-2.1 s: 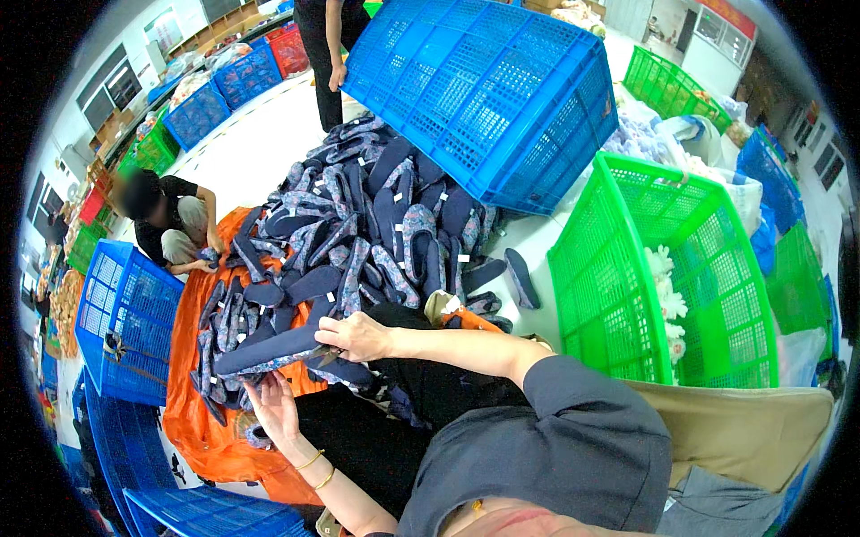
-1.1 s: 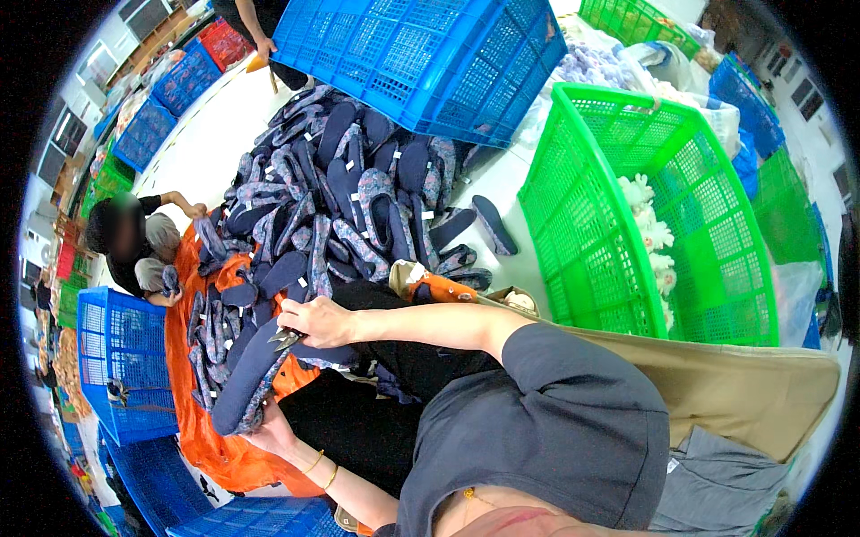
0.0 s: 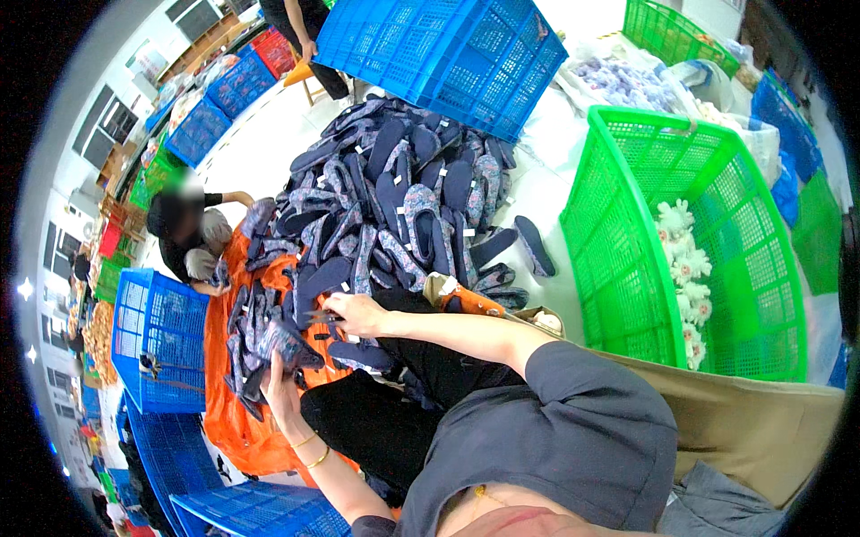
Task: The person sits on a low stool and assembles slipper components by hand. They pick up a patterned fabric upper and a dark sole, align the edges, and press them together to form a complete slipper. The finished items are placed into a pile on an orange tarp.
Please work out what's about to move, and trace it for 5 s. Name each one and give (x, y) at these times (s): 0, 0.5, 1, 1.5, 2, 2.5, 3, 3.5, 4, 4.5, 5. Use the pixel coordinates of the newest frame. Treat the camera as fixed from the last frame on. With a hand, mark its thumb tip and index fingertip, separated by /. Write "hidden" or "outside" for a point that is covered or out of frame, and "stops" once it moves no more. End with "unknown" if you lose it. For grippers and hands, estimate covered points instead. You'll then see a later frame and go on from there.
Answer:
floral slipper with navy sole: (289, 346) (318, 351) (332, 363) (360, 370) (370, 373) (363, 372) (364, 371) (367, 373) (368, 373) (367, 367) (353, 351)
small dark thread snips: (327, 317) (332, 310) (338, 305) (343, 323) (358, 320) (354, 340) (339, 347) (340, 344) (341, 344) (363, 343) (422, 425)
left hand: (273, 357)/(276, 347) (312, 354)/(308, 347) (325, 369)/(319, 351) (347, 385)/(343, 356) (349, 379)/(341, 354) (325, 370)/(321, 361) (318, 362)/(313, 353) (322, 360)/(318, 352) (323, 359)/(320, 351) (308, 397)/(292, 389) (351, 381)/(328, 367)
right hand: (337, 321)/(329, 311) (334, 319)/(330, 307) (330, 313)/(328, 311) (337, 336)/(334, 341) (349, 335)/(346, 331) (357, 350)/(348, 336) (341, 363)/(332, 348) (340, 364)/(339, 349) (340, 363)/(340, 351) (367, 365)/(345, 344) (415, 410)/(405, 411)

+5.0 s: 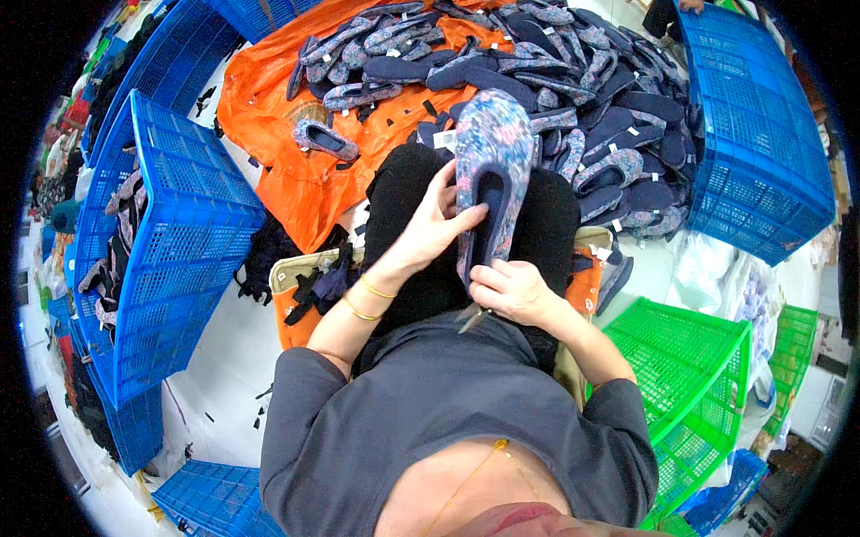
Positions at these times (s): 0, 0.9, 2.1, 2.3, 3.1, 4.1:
floral slipper with navy sole: (492, 181) (448, 217) (328, 20) (340, 66) stops
floral slipper with navy sole: (571, 152) (571, 152) (571, 152) (571, 152) (564, 80) (494, 173)
small dark thread snips: (474, 318) (542, 186) (633, 136) (581, 178) (599, 99) (541, 173)
left hand: (481, 211)/(464, 164) (464, 224)/(474, 233) (354, 30)/(377, 22) (544, 79)/(610, 138) (579, 391)/(652, 449) (478, 216)/(482, 195)
right hand: (484, 300)/(480, 291) (541, 197)/(538, 181) (610, 130)/(608, 134) (579, 162)/(584, 167) (571, 99)/(577, 103) (517, 177)/(519, 194)

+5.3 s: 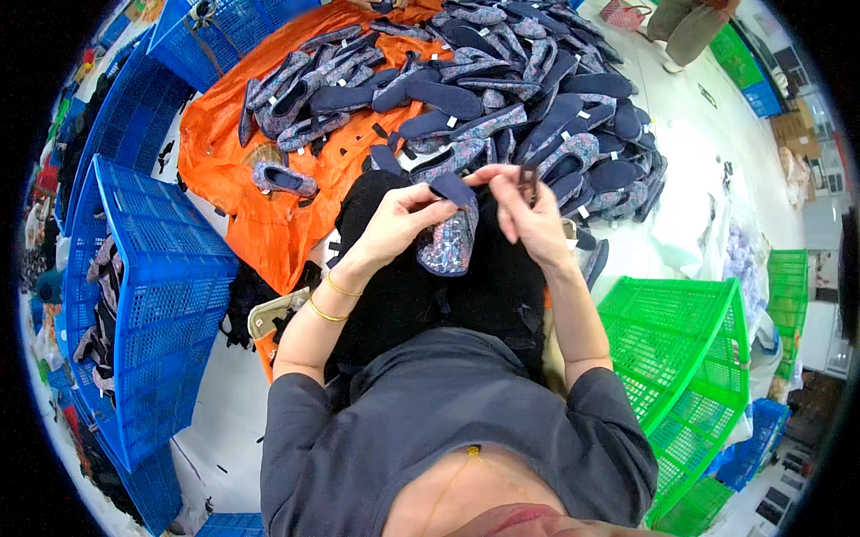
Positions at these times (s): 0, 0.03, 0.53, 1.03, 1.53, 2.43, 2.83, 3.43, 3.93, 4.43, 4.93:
floral slipper with navy sole: (449, 231) (449, 230) (442, 230) (439, 234) (439, 238) (443, 242) (432, 222) (408, 254) (405, 251) (398, 254) (402, 261)
small dark thread snips: (528, 184) (516, 186) (486, 187) (471, 195) (468, 195) (466, 265) (484, 245) (511, 213) (539, 173) (468, 202) (460, 204)
left hand: (450, 211)/(457, 207) (447, 210)/(455, 206) (435, 187)/(439, 179) (436, 186)/(445, 176) (440, 186)/(449, 178) (392, 251)/(402, 245) (423, 229)/(440, 207) (421, 264)/(431, 270) (417, 260)/(433, 270) (419, 265)/(420, 271) (425, 278)/(423, 282)
right hand: (497, 179)/(481, 174) (488, 184)/(473, 180) (475, 196)/(471, 176) (452, 213)/(451, 194) (449, 215)/(448, 197) (449, 276)/(441, 258) (464, 294)/(459, 275) (489, 202)/(469, 205) (490, 169)/(482, 179) (459, 212)/(456, 187) (451, 209)/(451, 194)

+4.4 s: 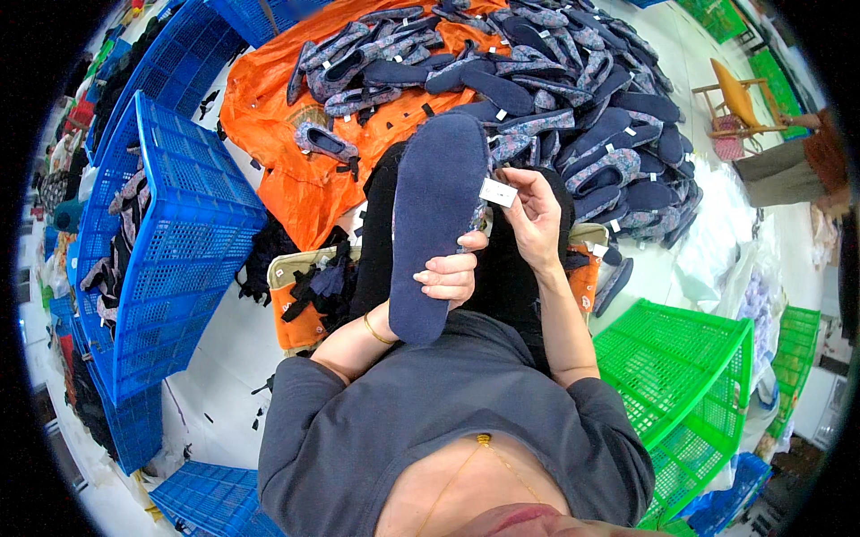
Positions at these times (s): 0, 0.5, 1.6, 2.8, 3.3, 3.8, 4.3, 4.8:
floral slipper with navy sole: (603, 172) (603, 172) (612, 172) (551, 110) (530, 104) (503, 192) (487, 203) (495, 207)
small dark thread snips: (512, 187) (505, 186) hidden (653, 135) (629, 126) (586, 132) (539, 141) (520, 175)
left hand: (456, 238)/(456, 243) (459, 251)/(457, 255) (448, 126)/(454, 119) (418, 123)/(430, 133) (477, 144)/(480, 109) (501, 211)/(503, 197) (503, 190)/(499, 181) (502, 160)/(513, 142)
right hand: (502, 194)/(502, 171) (496, 189)/(499, 175) (604, 164)/(633, 170) (644, 120)/(638, 131) (618, 111)/(610, 122) (506, 119)/(512, 124) (518, 144)/(502, 152) (496, 185)/(500, 175)

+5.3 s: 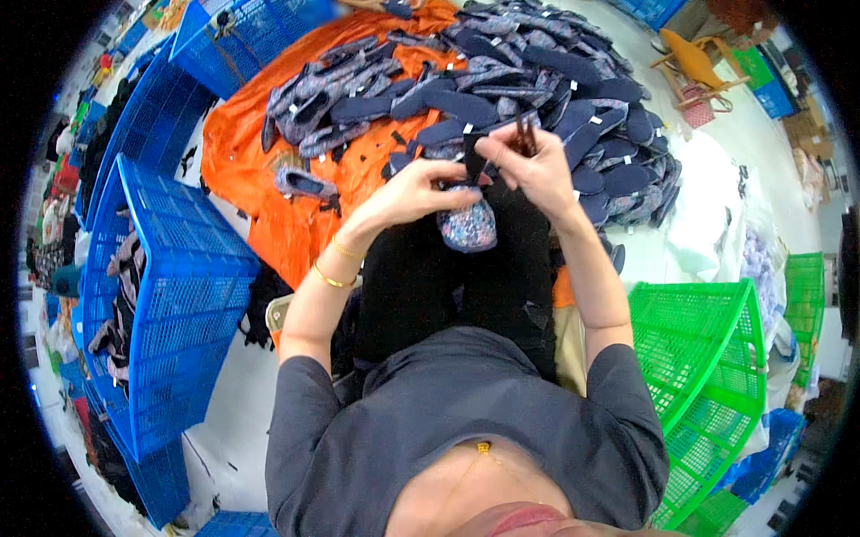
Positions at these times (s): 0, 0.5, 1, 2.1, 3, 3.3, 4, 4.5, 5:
floral slipper with navy sole: (466, 217) (460, 210) (459, 214) (420, 198) (427, 184) (335, 49) hidden hidden hidden
floral slipper with navy sole: hidden hidden hidden hidden hidden hidden (544, 139) (477, 199) (453, 231)
small dark thread snips: (525, 137) (508, 182) (491, 177) (494, 321) (525, 211) (608, 156) hidden hidden (482, 278)
left hand: (475, 200)/(472, 195) (457, 163)/(465, 155) (458, 163)/(470, 153) (398, 207)/(448, 195) (418, 169)/(418, 163) (355, 94)/(344, 85) (434, 148)/(436, 139) (471, 198)/(467, 180) (458, 250)/(454, 221)
right hand: (482, 148)/(484, 149) (497, 192)/(498, 175) (477, 189)/(482, 174) (467, 308)/(475, 296) (506, 209)/(499, 208) (595, 156)/(592, 158) (546, 132)/(557, 123) (497, 228)/(497, 197) (478, 273)/(474, 252)

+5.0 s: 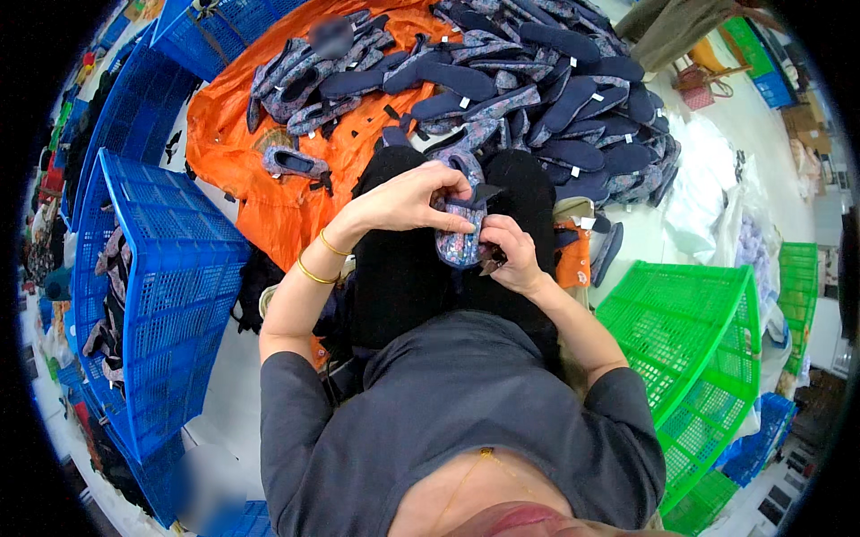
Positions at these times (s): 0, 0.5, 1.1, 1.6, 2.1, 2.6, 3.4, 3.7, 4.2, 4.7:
floral slipper with navy sole: (458, 211) (461, 220) (463, 219) (462, 213) (461, 209) (459, 210) (468, 210) (505, 175) (449, 222) (463, 239)
small dark thread snips: (489, 260) (532, 219) (518, 222) (503, 226) (474, 223) (470, 222) (512, 220) (536, 191) (540, 189) (503, 187)
left hand: (466, 232)/(460, 201) (475, 227)/(466, 193) (473, 221)/(469, 206) (446, 243)/(458, 224) (457, 257)/(468, 238) (463, 262)/(475, 244) (450, 223)/(440, 218) (454, 231)/(452, 209) (427, 189)/(445, 180) (441, 203)/(461, 194)
right hand: (483, 254)/(481, 233) (500, 228)/(499, 216) (486, 215)/(493, 210) (501, 238)/(505, 207) (486, 240)/(484, 211) (488, 238)/(484, 215) (500, 221)/(479, 234) (504, 191)/(500, 175) (520, 195)/(524, 171) (501, 196)/(502, 177)

